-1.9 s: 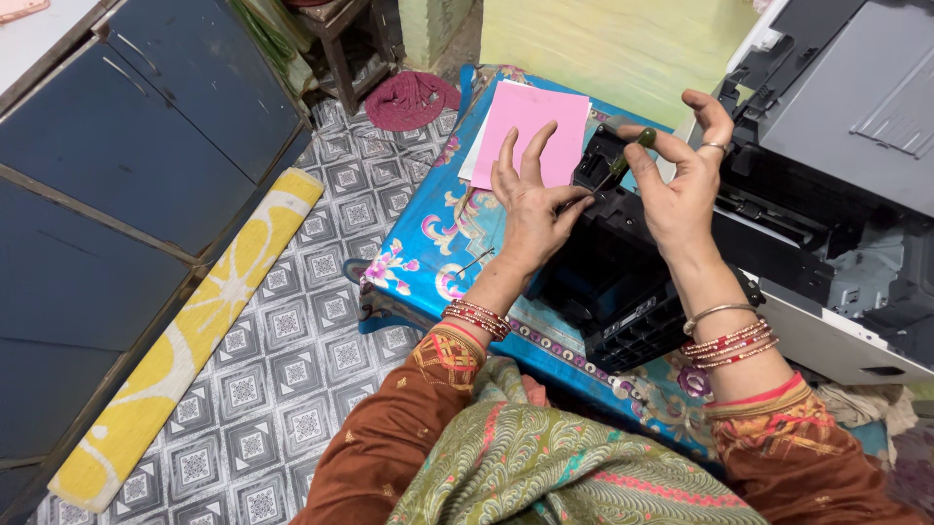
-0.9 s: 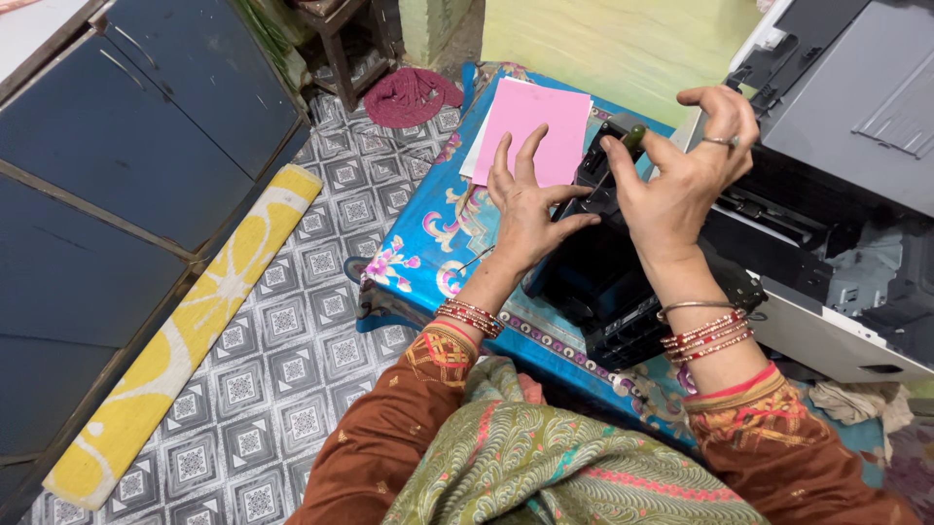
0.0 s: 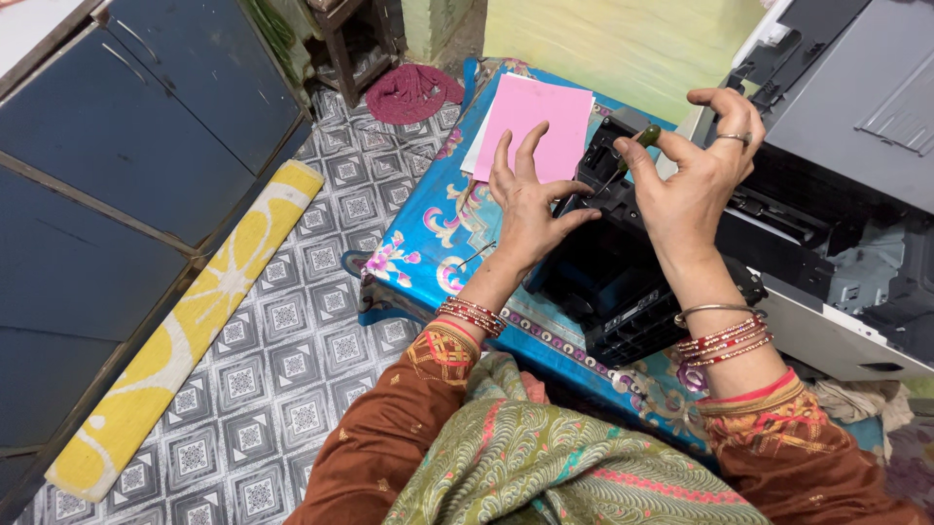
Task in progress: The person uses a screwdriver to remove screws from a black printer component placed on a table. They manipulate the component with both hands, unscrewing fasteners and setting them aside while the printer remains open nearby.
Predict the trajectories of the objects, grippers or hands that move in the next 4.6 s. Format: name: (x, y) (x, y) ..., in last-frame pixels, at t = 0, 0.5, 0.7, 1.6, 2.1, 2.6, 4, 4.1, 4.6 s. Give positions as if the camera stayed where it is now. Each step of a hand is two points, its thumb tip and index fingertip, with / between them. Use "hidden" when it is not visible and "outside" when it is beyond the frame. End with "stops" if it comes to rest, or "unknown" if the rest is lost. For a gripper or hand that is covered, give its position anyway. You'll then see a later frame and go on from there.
green-handled screwdriver: (630, 152) (644, 160) (635, 168) (610, 198) (581, 194) (572, 197) (593, 200) (599, 201) (661, 182)
small metal screw: hidden hidden hidden hidden hidden hidden (513, 223) (517, 210) (549, 158)
left hand: (597, 222)/(586, 196) (590, 221)/(583, 186) (588, 222)/(578, 188) (536, 238)/(529, 220) (529, 248)/(523, 235) (523, 246)/(518, 236) (519, 229)/(513, 228) (521, 215)/(517, 214) (550, 165)/(543, 160)
right hand: (619, 153)/(646, 156) (634, 159)/(661, 159) (627, 167)/(646, 166) (581, 205)/(606, 202) (558, 202)/(578, 183) (556, 207)/(569, 187) (572, 210)/(589, 189) (577, 212)/(596, 192) (649, 187)/(669, 179)

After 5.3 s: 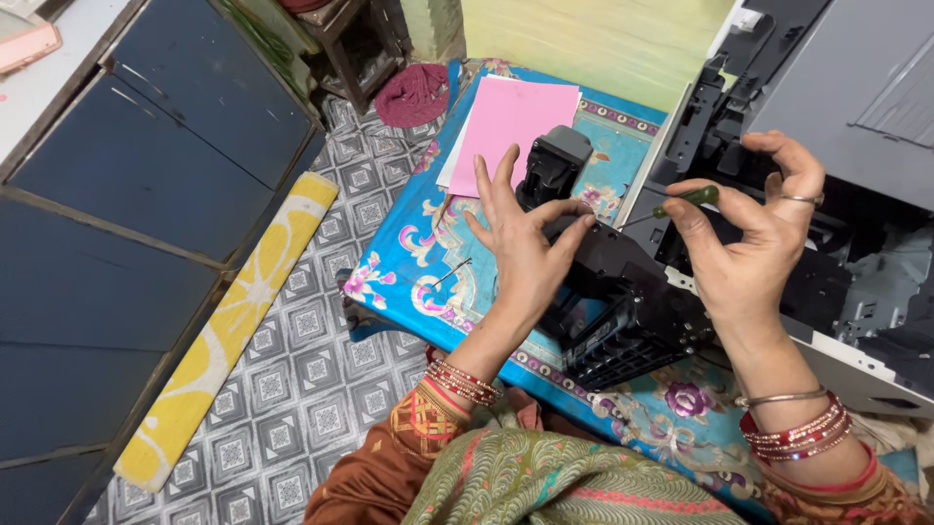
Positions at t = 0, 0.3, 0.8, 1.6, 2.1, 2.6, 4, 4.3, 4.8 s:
green-handled screwdriver: (671, 207) (674, 206) (662, 212) (658, 225) (655, 233) (665, 239) (653, 242) (651, 238) (645, 241)
small metal screw: (593, 216) (594, 221) (577, 214) (568, 208) (585, 229) (599, 258) (592, 257) (595, 264) (595, 264)
left hand: (592, 226)/(584, 217) (592, 233)/(584, 221) (576, 224)/(564, 216) (566, 220)/(558, 207) (581, 241)/(575, 228) (598, 270)/(592, 261) (590, 265)/(585, 256) (593, 278)/(590, 260) (596, 277)/(591, 255)
right hand: (658, 208)/(676, 201) (661, 211)/(678, 205) (651, 215)/(666, 206) (652, 225)/(665, 221) (649, 233)/(661, 226) (656, 240)/(671, 229) (644, 247)/(659, 235) stops

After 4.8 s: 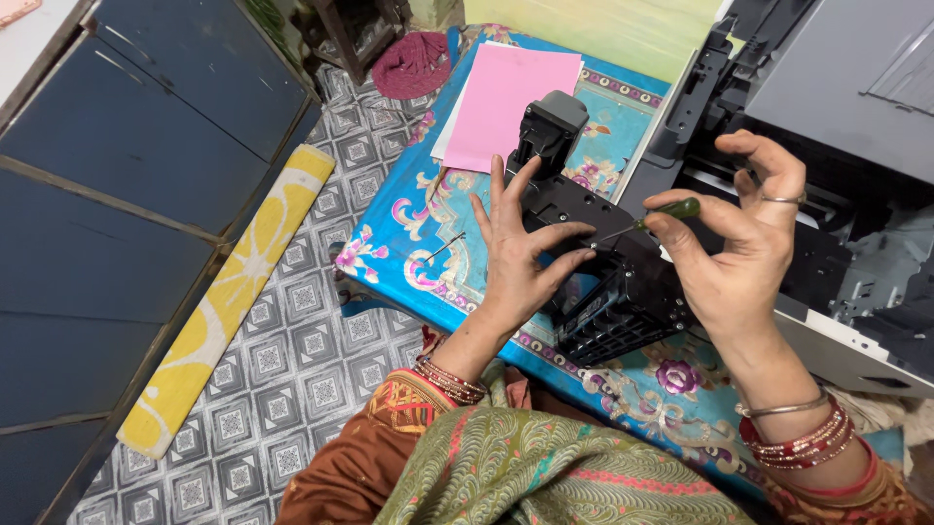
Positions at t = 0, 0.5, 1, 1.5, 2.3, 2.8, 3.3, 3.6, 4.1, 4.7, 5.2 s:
green-handled screwdriver: (648, 222) (643, 224) (641, 223) (639, 220) (640, 209) (634, 210) (635, 199) (636, 199) (630, 206) (624, 209) (620, 202)
left hand: (594, 259)/(588, 237) (596, 261)/(592, 228) (597, 261)/(589, 213) (596, 261)/(590, 203) (596, 259)/(591, 221) (597, 259)/(591, 218) (596, 258)/(590, 218) (594, 257)/(587, 218) (595, 258)/(587, 220) (593, 251)/(595, 231) (592, 250)/(593, 233)
right hand: (641, 225)/(656, 212) (631, 228)/(647, 216) (633, 221)/(646, 213) (637, 220)/(643, 209) (634, 211)/(632, 203) (632, 204)/(626, 206) (629, 200)/(619, 187) (625, 200)/(623, 189) (635, 214)/(616, 211) (627, 222)/(616, 213) (613, 217)/(618, 180)

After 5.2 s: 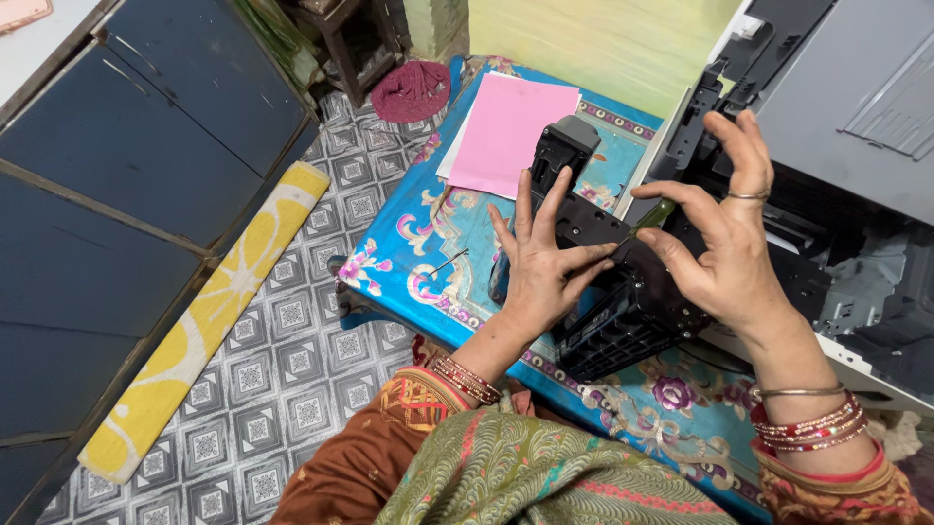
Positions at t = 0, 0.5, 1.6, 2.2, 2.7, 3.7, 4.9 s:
right hand: (637, 237)/(642, 203) (640, 222)/(641, 208) (643, 225)/(645, 210) (651, 222)/(632, 205) (647, 213)/(651, 201) (634, 222)/(639, 213) (638, 210)/(630, 211)

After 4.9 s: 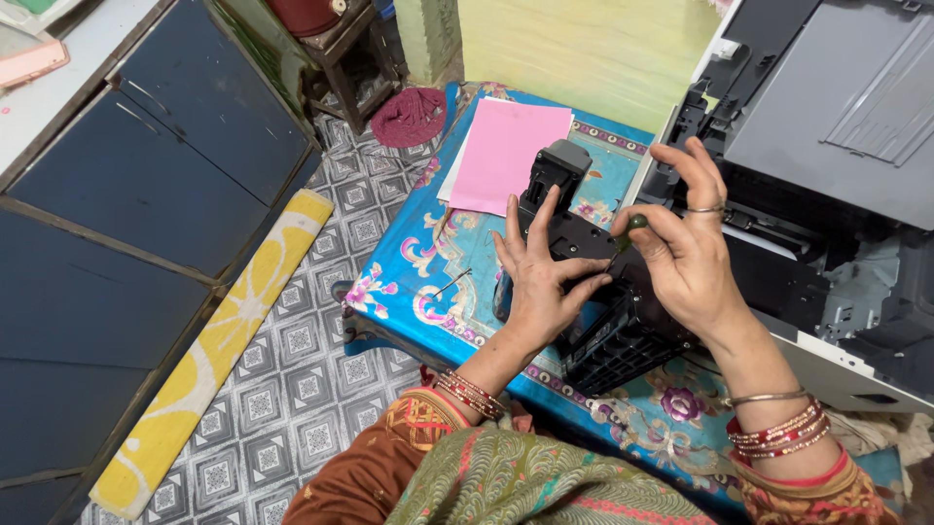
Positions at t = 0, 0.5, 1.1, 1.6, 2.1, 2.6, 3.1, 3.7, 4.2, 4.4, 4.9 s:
right hand: (627, 229)/(621, 230) (621, 235)/(619, 226) (620, 241)/(611, 236) (617, 247)/(622, 228) (624, 236)/(614, 232) (611, 247)/(612, 239) (618, 237)/(607, 240) (627, 242)/(627, 231) (624, 238)/(611, 224) (625, 241)/(621, 217) (635, 237)/(620, 229)

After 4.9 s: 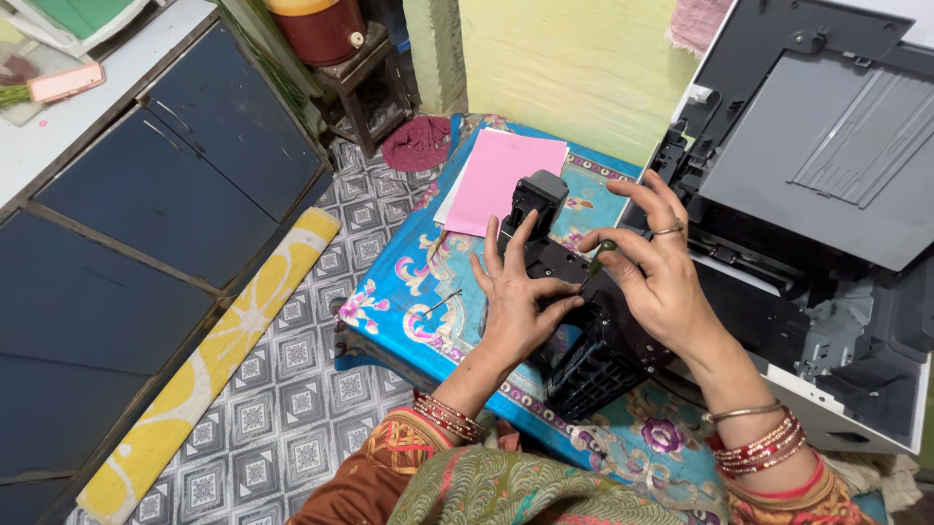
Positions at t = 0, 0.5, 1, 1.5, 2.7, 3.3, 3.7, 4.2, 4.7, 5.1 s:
right hand: (599, 255)/(588, 248) (587, 261)/(593, 242) (588, 254)/(572, 243) (585, 261)/(592, 239) (588, 261)/(587, 253) (582, 267)/(591, 250) (591, 260)/(587, 253) (584, 267)/(584, 253) (596, 268)/(591, 256) (591, 264)/(596, 251)

